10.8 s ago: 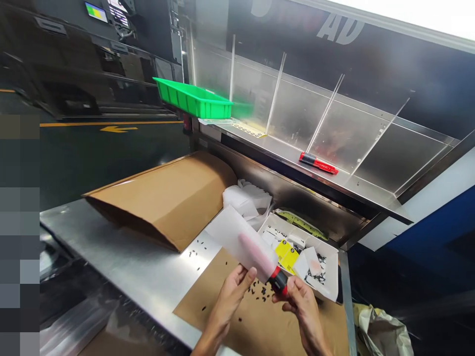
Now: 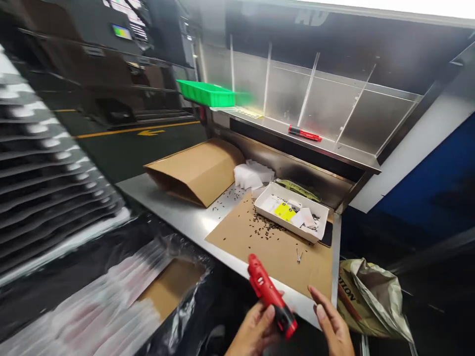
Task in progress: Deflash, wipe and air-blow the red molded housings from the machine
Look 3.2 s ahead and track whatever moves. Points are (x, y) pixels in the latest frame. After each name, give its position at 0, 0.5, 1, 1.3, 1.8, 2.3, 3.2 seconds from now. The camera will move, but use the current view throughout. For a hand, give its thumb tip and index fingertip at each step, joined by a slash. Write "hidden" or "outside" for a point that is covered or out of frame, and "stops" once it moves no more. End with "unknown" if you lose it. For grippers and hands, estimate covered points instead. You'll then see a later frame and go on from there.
red and black molded housing: (270, 295) (216, 255) (234, 237) (243, 231) (246, 223) (250, 213) (259, 202)
left hand: (272, 305)/(283, 297) (226, 253)/(234, 254) (247, 237)/(251, 238) (257, 233)/(260, 234) (261, 220)/(261, 227) (263, 207)/(263, 211) (276, 205)/(273, 206)
right hand: (314, 309)/(304, 295) (235, 253)/(233, 263) (255, 231)/(252, 234) (266, 225)/(262, 227) (272, 213)/(268, 215) (274, 215)/(270, 212) (288, 228)/(286, 230)

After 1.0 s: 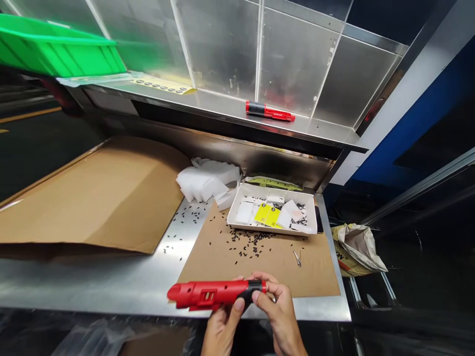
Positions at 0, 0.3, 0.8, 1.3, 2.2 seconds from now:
red and black molded housing: (217, 294) (226, 276) (227, 266) (228, 245) (235, 226)
left hand: (240, 296)/(242, 283) (250, 277)/(251, 267) (251, 260)/(252, 262) (248, 240)/(246, 238) (265, 229)/(259, 227)
right hand: (251, 294)/(245, 289) (263, 272)/(256, 270) (267, 250)/(258, 249) (270, 249)/(259, 240) (286, 247)/(284, 249)

